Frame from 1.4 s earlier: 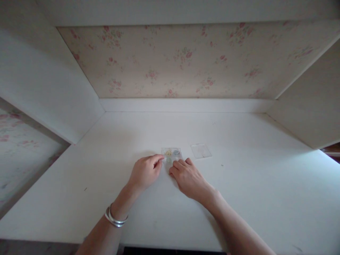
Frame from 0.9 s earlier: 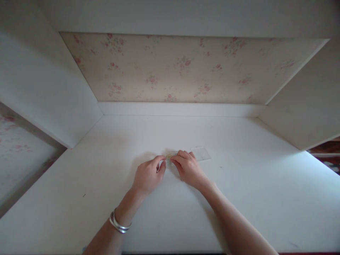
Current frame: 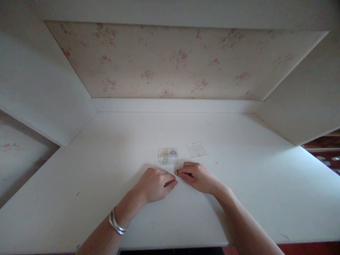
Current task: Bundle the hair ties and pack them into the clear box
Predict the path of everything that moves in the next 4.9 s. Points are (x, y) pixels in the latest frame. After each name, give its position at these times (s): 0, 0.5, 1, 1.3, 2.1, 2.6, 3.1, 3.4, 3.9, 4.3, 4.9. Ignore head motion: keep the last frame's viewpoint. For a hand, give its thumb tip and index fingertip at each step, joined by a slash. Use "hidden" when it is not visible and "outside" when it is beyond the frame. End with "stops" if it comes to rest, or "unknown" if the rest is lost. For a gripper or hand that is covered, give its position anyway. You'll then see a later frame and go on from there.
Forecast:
left hand: (175, 181)/(173, 184) (175, 180)/(174, 182) (174, 177)/(175, 176) (174, 177)/(178, 175) (174, 175)/(173, 172) (175, 174)/(176, 174) (174, 172)/(176, 171) (170, 164)/(171, 161) (174, 161)/(174, 160) (170, 160)/(172, 157) (171, 175)/(173, 175)
right hand: (181, 174)/(177, 178) (181, 168)/(177, 171) (179, 159)/(175, 160) (183, 161)/(180, 164) (184, 173)/(179, 174) (184, 172)/(179, 176) (183, 168)/(179, 172) (183, 173)/(179, 173) (184, 171)/(179, 174) (185, 162)/(181, 164) (186, 159)/(181, 158)

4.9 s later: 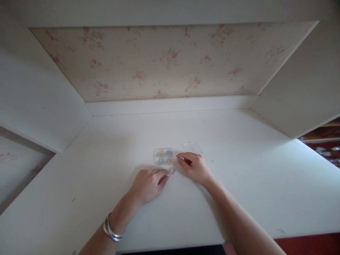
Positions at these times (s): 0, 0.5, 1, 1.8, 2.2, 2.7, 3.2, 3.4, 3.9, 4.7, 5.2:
clear plastic lid: (192, 148) (192, 148) (192, 148) (192, 148) (192, 148) (192, 148) (192, 148) (192, 148) (192, 148) (192, 147) (190, 141)
small brown hair tie: (168, 174) (168, 174) (168, 174) (170, 169) (170, 167) (169, 160) hidden hidden hidden hidden hidden
small pinkish hair tie: (172, 171) (169, 169) (170, 162) hidden hidden hidden hidden hidden hidden hidden hidden
left hand: (167, 175)/(169, 175) (164, 171)/(164, 170) (163, 161)/(164, 158) (168, 174)/(170, 174) (167, 170)/(168, 170) (163, 159)/(166, 156) (151, 154)/(152, 152) (151, 155)/(153, 153) (152, 156)/(154, 155) (158, 160)/(153, 150) (161, 166)/(156, 147)
right hand: (180, 158)/(176, 157) (177, 171)/(172, 172) (177, 166)/(172, 167) (181, 158)/(176, 158) (180, 160)/(175, 160) (176, 171)/(172, 174) (175, 171)/(174, 174) (176, 172)/(174, 175) (176, 164)/(173, 167) (187, 155)/(192, 142) (197, 143)/(194, 140)

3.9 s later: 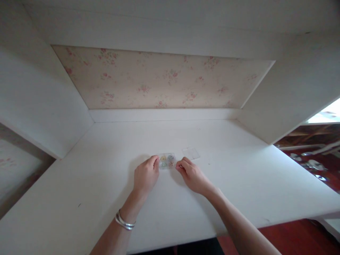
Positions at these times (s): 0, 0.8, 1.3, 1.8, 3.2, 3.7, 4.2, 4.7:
clear plastic compartment box: (167, 161) (166, 161) (166, 160) (167, 162) (172, 166) (173, 166) stops
clear plastic lid: (191, 154) (191, 152) (189, 147) (187, 149) (175, 159) (176, 162) (180, 164) (179, 161)
left hand: (158, 160)/(159, 160) (163, 163)/(158, 155) (165, 170)/(160, 153) (165, 170)/(162, 156) (174, 171)/(166, 153) (176, 173)/(169, 155) (175, 168)/(174, 164) (174, 165)/(171, 169)
right hand: (179, 167)/(177, 170) (188, 160)/(191, 148) (196, 149)/(193, 146) (196, 146)/(192, 148) (185, 160)/(181, 150) (181, 172)/(181, 153) (183, 176)/(183, 151) (180, 172)/(180, 157)

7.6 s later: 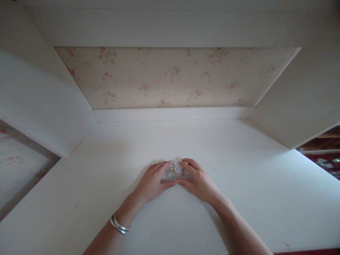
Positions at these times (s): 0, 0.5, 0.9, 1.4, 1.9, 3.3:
clear plastic compartment box: (172, 174) (172, 175) (172, 175) (172, 174) (172, 174) (233, 149)
clear plastic lid: (176, 169) (175, 170) (175, 171) (174, 170) (174, 171) (234, 147)
left hand: (174, 183)/(171, 163) (173, 186)/(170, 160) (175, 184)/(171, 164) (175, 183)/(172, 165) (174, 185)/(172, 166) (168, 173)/(169, 169)
right hand: (178, 181)/(178, 163) (178, 182)/(179, 161) (178, 181)/(178, 162) (178, 183)/(178, 163) (177, 185)/(177, 163) (237, 153)/(227, 141)

